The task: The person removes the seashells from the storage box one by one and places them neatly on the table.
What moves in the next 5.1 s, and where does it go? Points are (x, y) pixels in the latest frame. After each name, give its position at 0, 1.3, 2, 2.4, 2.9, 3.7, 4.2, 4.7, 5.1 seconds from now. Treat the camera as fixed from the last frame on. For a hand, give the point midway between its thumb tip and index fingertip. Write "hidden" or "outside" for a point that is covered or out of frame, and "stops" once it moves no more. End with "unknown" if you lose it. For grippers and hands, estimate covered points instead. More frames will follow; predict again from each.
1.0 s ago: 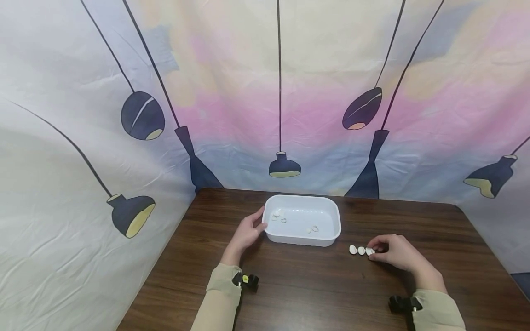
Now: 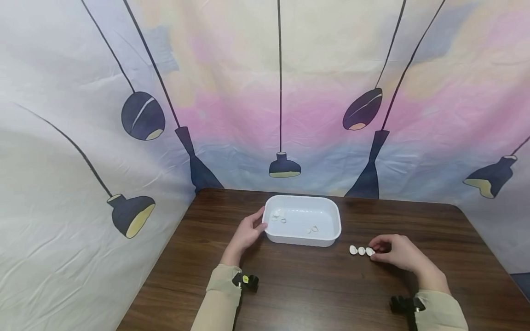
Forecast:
white seashell: hidden hidden (282, 216) (288, 214) (291, 216) (293, 218) (292, 220) stops
right hand: (364, 254) (273, 214) (276, 217) (282, 215) (284, 217) (292, 217) (285, 222) (288, 224) (289, 226)

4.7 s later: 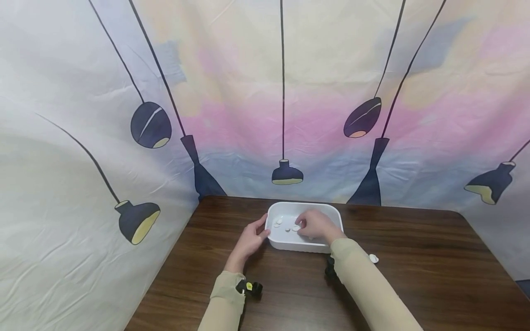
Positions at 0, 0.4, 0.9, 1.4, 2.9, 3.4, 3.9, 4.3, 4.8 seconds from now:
white seashell: (296, 227) (294, 230) (294, 231) (296, 230) (370, 243) (380, 253) (386, 258) stops
right hand: (291, 230) (292, 232) (288, 234) (287, 233) (362, 244) (372, 254) (378, 259) stops

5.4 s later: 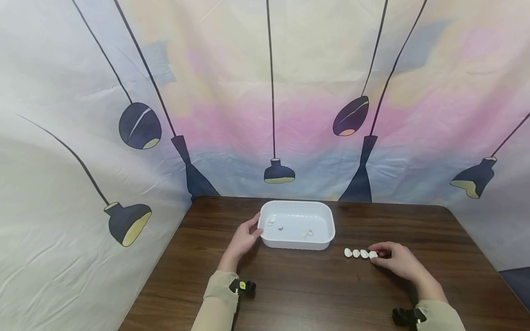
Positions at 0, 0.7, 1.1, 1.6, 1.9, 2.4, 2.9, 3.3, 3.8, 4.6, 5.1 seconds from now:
white seashell: (272, 219) (272, 219) (272, 219) (272, 219) (272, 219) (272, 219) (272, 220) (272, 220) (272, 223) (281, 211) (304, 213)
right hand: (364, 256) (366, 255) (365, 241) (297, 224) (277, 223) (265, 220) (267, 223) (265, 223) (266, 225) (275, 211) (298, 214)

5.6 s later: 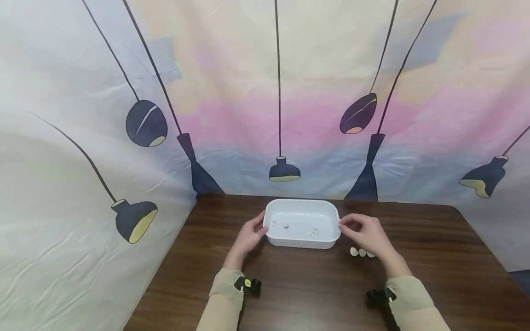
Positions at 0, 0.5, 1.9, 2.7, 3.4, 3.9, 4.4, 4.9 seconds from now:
white seashell: (340, 222) (384, 241) (389, 255) stops
right hand: (334, 227) (379, 246) (382, 257) (381, 257) (383, 255) (357, 230) (291, 227) (274, 224)

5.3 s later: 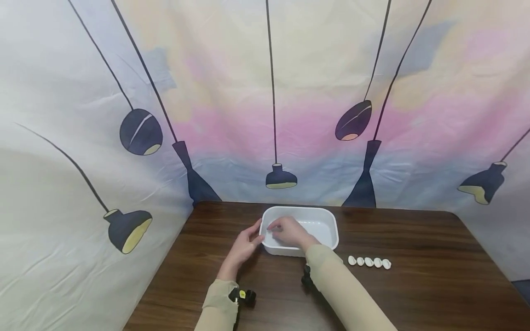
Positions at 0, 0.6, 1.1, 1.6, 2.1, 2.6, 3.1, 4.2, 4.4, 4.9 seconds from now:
small white seashell: (269, 230) (270, 232) (271, 232) (271, 231) (271, 228) (298, 229) (361, 245) (396, 266) stops
right hand: (263, 233) (264, 236) (264, 238) (264, 238) (265, 231) (291, 230) (356, 248) (393, 271) stops

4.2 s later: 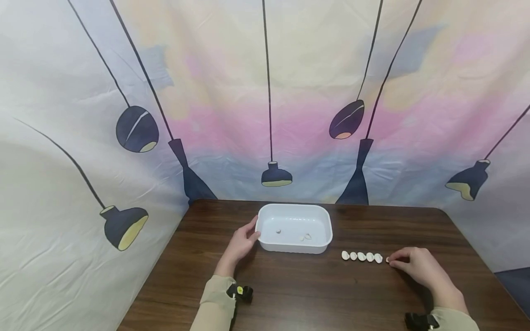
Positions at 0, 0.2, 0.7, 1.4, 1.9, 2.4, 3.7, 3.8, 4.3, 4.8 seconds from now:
right hand: (384, 265) (383, 264) (382, 264) (381, 262) (379, 262) (378, 261) (377, 260) (378, 260) (377, 253) (331, 231)

